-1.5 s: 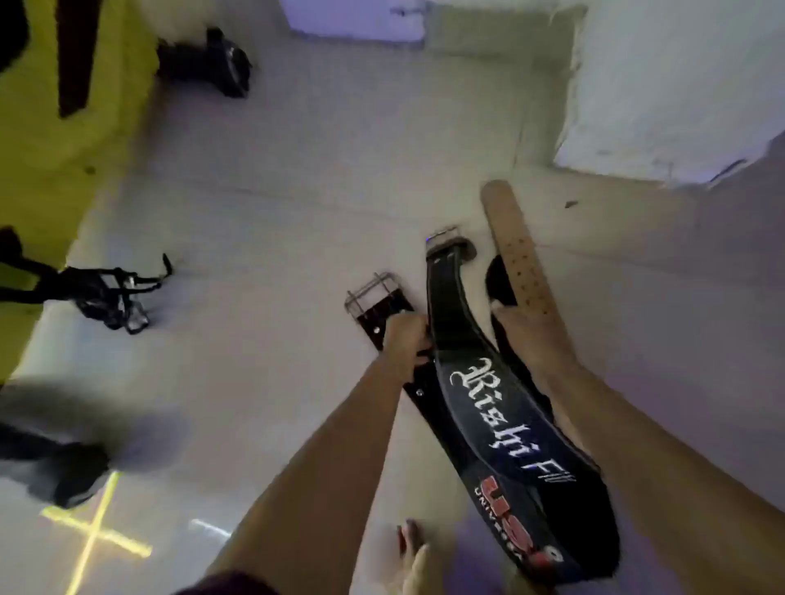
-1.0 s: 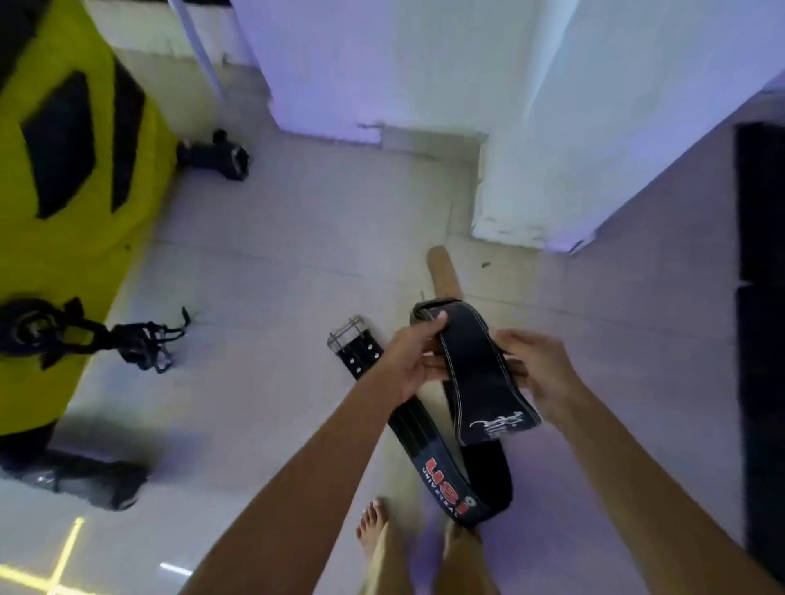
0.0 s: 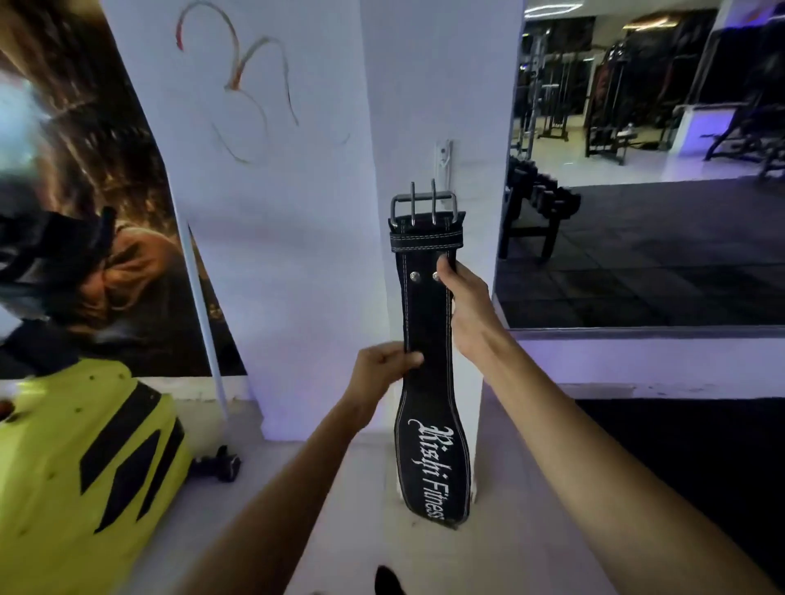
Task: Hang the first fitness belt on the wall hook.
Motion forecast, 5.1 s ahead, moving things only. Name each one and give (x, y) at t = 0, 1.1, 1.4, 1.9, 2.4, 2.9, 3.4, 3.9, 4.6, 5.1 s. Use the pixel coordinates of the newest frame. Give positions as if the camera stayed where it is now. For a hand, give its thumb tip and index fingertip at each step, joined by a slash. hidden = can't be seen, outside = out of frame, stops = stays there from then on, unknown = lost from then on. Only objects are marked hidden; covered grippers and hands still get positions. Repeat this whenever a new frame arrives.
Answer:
black Rishi Fitness weightlifting belt: (432, 423) (455, 376) (450, 366) (440, 372) (458, 377) (461, 388) (452, 386) (441, 408) (443, 426) (420, 389)
left hand: (420, 363)/(424, 364) (451, 244)/(458, 232) (448, 222)/(453, 209) (446, 253)/(453, 244) (430, 398)/(428, 392) (470, 235)/(471, 224) (470, 231)/(475, 218) (448, 248)/(460, 246) (432, 205)/(454, 256) (417, 173)/(415, 202)
right hand: (435, 261)/(420, 266) (469, 335)/(475, 344) (464, 338)/(484, 358) (465, 219)/(446, 218) (475, 210)/(468, 206) (473, 290)/(471, 277) (462, 389)/(477, 410) (465, 213)/(458, 247) (454, 202)/(446, 231) (473, 172)/(449, 203)

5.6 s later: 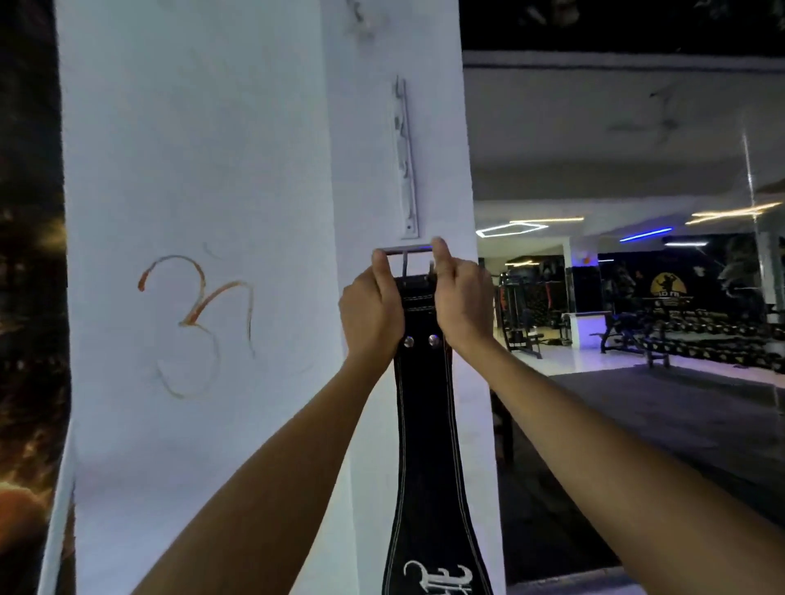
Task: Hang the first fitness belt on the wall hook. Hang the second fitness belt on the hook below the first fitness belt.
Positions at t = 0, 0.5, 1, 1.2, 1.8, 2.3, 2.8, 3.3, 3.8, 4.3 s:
black Rishi Fitness weightlifting belt: (432, 515) (401, 310) (413, 314) (418, 313) (422, 360) (434, 408) (585, 297) stops
left hand: (374, 247)/(396, 294) (384, 150)/(379, 163) (401, 168)/(393, 193) (402, 171)/(392, 190) (403, 253)/(387, 231) (397, 424)/(399, 441) outside outside unknown
right hand: (437, 233)/(424, 284) (428, 144)/(428, 161) (412, 176)/(414, 186) (414, 173)/(414, 192) (418, 255)/(426, 231) (458, 431)/(448, 444) outside outside outside outside

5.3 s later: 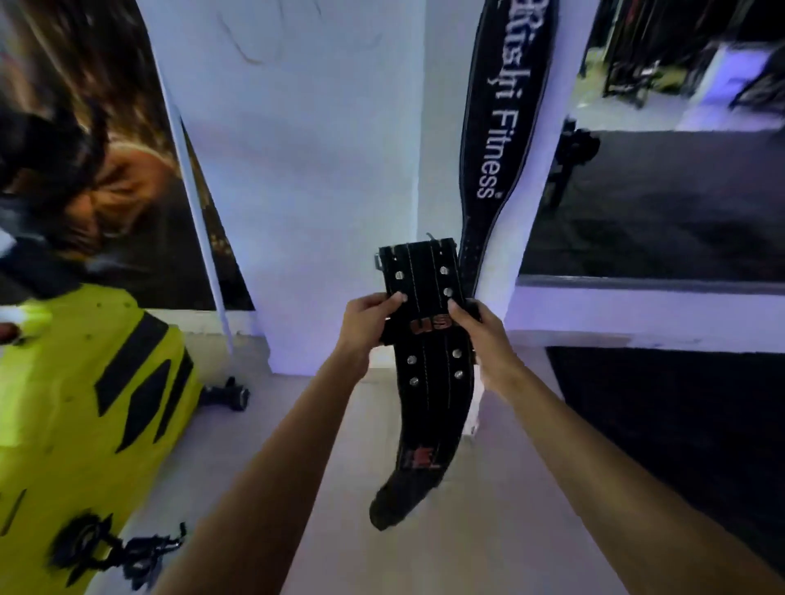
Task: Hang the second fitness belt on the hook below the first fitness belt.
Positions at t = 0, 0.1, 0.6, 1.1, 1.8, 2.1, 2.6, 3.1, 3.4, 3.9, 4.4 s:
black USI weightlifting belt: (429, 405) (447, 392) (518, 361) (512, 344) (521, 316) (522, 322) (529, 320) (514, 333) (513, 330) (505, 367) (490, 375)
left hand: (401, 292)/(410, 299) (409, 260)/(430, 266) (492, 331)/(498, 327) (529, 231)/(524, 203) (540, 106)/(538, 95) (543, 117)/(539, 112) (513, 366)/(510, 362) (496, 336)/(497, 322) (527, 162)/(523, 157) (532, 195)/(535, 185) (478, 118)/(510, 130)
right hand: (446, 302)/(442, 304) (472, 262)/(469, 265) (572, 142)/(571, 146) (595, 102)/(584, 108) (544, 255)/(538, 236) (514, 350)/(528, 319) (641, 98)/(637, 111) (598, 125)/(596, 134) (566, 169)/(563, 157) (611, 102)/(572, 121) (565, 103)/(527, 114)

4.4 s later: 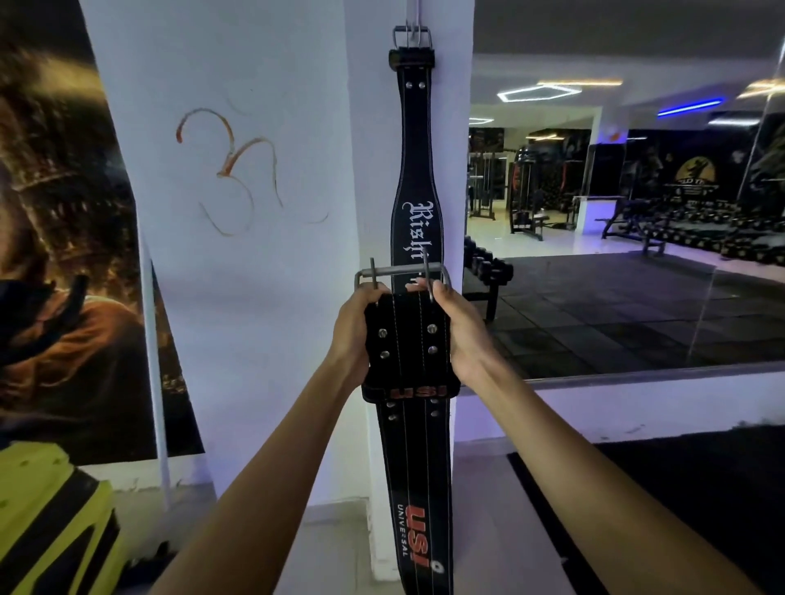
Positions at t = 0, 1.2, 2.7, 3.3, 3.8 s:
black USI weightlifting belt: (415, 460) (400, 432) (411, 116) (415, 114) (414, 132)
left hand: (384, 290)/(401, 297) (352, 261)/(371, 293) outside/(394, 2) outside/(391, 0) (386, 21)/(396, 24)
right hand: (430, 280)/(412, 285) (415, 266)/(402, 281) outside/(418, 9) outside (425, 15)/(433, 14)

